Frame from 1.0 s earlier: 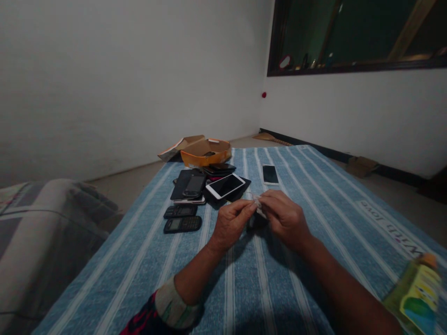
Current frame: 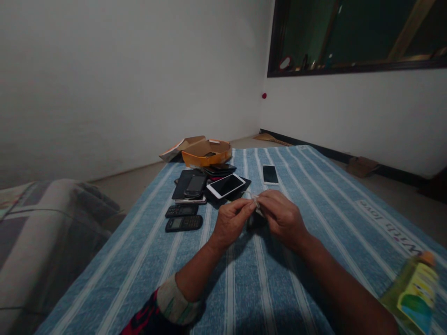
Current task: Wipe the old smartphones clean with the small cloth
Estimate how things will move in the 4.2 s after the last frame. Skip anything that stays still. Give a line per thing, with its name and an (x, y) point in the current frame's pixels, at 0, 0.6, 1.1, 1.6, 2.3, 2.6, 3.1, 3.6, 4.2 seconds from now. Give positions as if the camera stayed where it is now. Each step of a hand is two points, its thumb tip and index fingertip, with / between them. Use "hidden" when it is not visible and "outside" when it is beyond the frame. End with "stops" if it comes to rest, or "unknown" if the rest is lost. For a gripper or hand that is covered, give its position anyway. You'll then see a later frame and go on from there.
gold smartphone with black screen: (255, 213) (254, 213) (253, 213) (254, 211) (257, 214) (269, 219) (274, 225) (280, 227) (256, 214)
small white cloth: (258, 205) (258, 204) (261, 205) (267, 209) (257, 209) (251, 219) (250, 221) (254, 214) (263, 215)
left hand: (255, 204)/(259, 207) (255, 204)/(259, 205) (253, 203)/(256, 203) (251, 203)/(255, 202) (248, 210)/(251, 206) (251, 221)/(254, 220) (253, 225)/(253, 231) (261, 230)/(263, 233) (254, 219)/(260, 222)
right hand: (264, 205)/(251, 208) (263, 204)/(251, 205) (266, 202)/(255, 198) (267, 196)/(261, 191) (261, 206)/(252, 211) (252, 213)/(245, 217) (252, 214)/(248, 221) (256, 216)/(247, 207) (266, 196)/(257, 200)

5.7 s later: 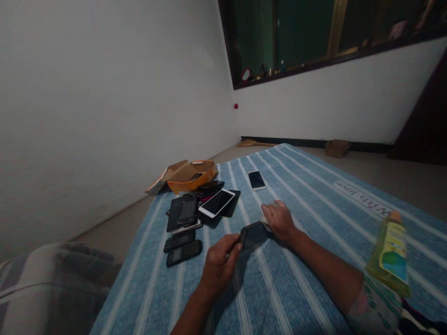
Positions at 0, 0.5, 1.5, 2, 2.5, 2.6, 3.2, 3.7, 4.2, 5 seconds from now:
small white cloth: (266, 224) (251, 235) (242, 243) (265, 229) (247, 241) (243, 243) (242, 242) (247, 239) (266, 228) (262, 225)
left hand: (240, 245)/(244, 240) (240, 252)/(245, 251) stops
right hand: (263, 206)/(262, 218) (247, 220)/(253, 228) (239, 228)/(247, 236) (261, 214)/(265, 222) (239, 240)/(243, 244) (245, 243)/(244, 243) (248, 241)/(244, 242) (254, 238)/(250, 239) (268, 228)/(262, 228) (264, 230)/(259, 231)

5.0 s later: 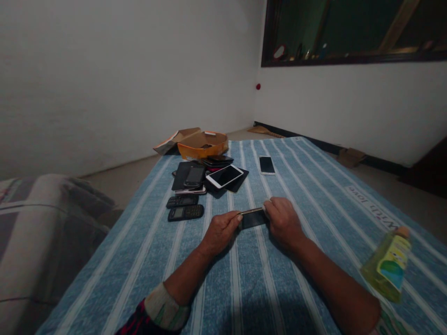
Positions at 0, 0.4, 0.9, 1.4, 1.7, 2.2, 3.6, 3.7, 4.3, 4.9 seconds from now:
gold smartphone with black screen: (261, 217) (261, 217) (262, 215) (262, 215) (263, 216) (259, 215) (261, 209) stops
small white cloth: (266, 205) (257, 209) (246, 210) (253, 208) (258, 207) (264, 205) (245, 202) (246, 202) hidden hidden
left hand: (241, 216)/(245, 225) (241, 216)/(246, 222) (242, 216)/(247, 221) (242, 217)/(245, 226) (242, 218)/(245, 225) (241, 215)/(244, 224) (242, 214)/(247, 214) (242, 214)/(247, 213) stops
right hand: (268, 210)/(262, 210) (263, 212)/(256, 211) (251, 215)/(246, 215) (244, 215)/(242, 219) (251, 216)/(248, 217) (269, 208)/(263, 211) (245, 212)/(241, 214) (246, 213)/(241, 213) (250, 211)/(242, 205) (258, 206)/(250, 203)

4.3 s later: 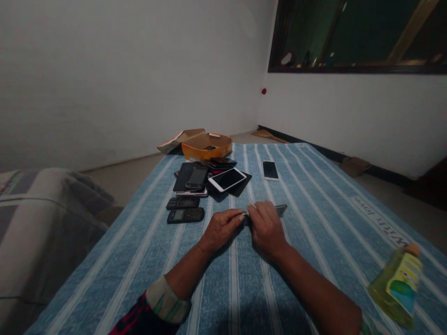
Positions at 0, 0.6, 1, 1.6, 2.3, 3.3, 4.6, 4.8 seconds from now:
small white cloth: hidden hidden (266, 204) (257, 208) (245, 213) (251, 208) (240, 217) (240, 218)
left hand: (244, 217)/(249, 216) (244, 216)/(247, 217) (243, 214)/(246, 216) (243, 215)/(247, 215) (244, 216)/(248, 216) (243, 211)/(243, 222) (239, 218)/(239, 220) (239, 221)/(239, 222)
right hand: (253, 217)/(245, 211) (261, 213)/(253, 209) (270, 208)/(263, 203) (254, 215)/(247, 206) (250, 216)/(244, 212) (257, 212)/(248, 203) (245, 221)/(235, 215) (245, 221)/(237, 213)

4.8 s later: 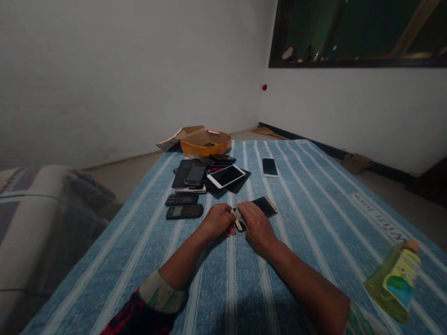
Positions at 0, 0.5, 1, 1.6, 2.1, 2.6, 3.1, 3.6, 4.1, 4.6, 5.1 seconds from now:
small white cloth: (238, 214) (237, 216) (236, 214) (244, 212) (237, 216) (236, 216) (236, 214) (239, 213) (252, 205) (255, 203) (248, 205)
left hand: (237, 217)/(236, 218) (242, 234)/(239, 220) (239, 231)/(236, 217) stops
right hand: (243, 217)/(235, 209) (243, 223)/(235, 218) (241, 225)/(229, 218) (249, 220)/(240, 212) (243, 227)/(233, 215) (243, 228)/(233, 217) (241, 225)/(232, 215) (240, 225)/(234, 214) (254, 213)/(247, 205) (258, 208)/(251, 202) (250, 211)/(245, 206)

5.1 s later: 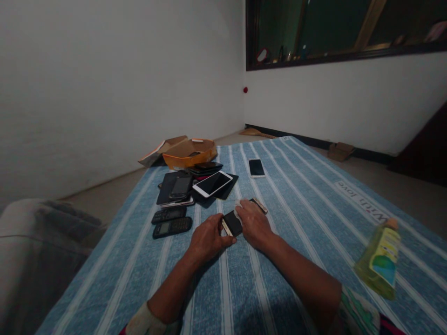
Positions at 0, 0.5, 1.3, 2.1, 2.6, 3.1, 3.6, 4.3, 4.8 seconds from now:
small white cloth: (238, 211) (236, 213) (241, 210) (245, 210) (245, 212) (232, 222) (240, 214) (230, 222) (241, 215)
left hand: (232, 239)/(225, 226) (232, 239)/(225, 226) (232, 239)/(226, 224) (233, 240)/(226, 226) (234, 244)/(226, 228) (232, 246)/(224, 229) (229, 248)/(220, 227) (223, 249)/(219, 222) (225, 247)/(220, 225)
right hand: (240, 217)/(235, 212) (240, 221)/(234, 214) (244, 214)/(238, 209) (249, 216)/(241, 209) (250, 218)/(242, 210) (242, 233)/(229, 224) (249, 223)/(237, 215) (241, 231)/(227, 223) (249, 224)/(236, 216)

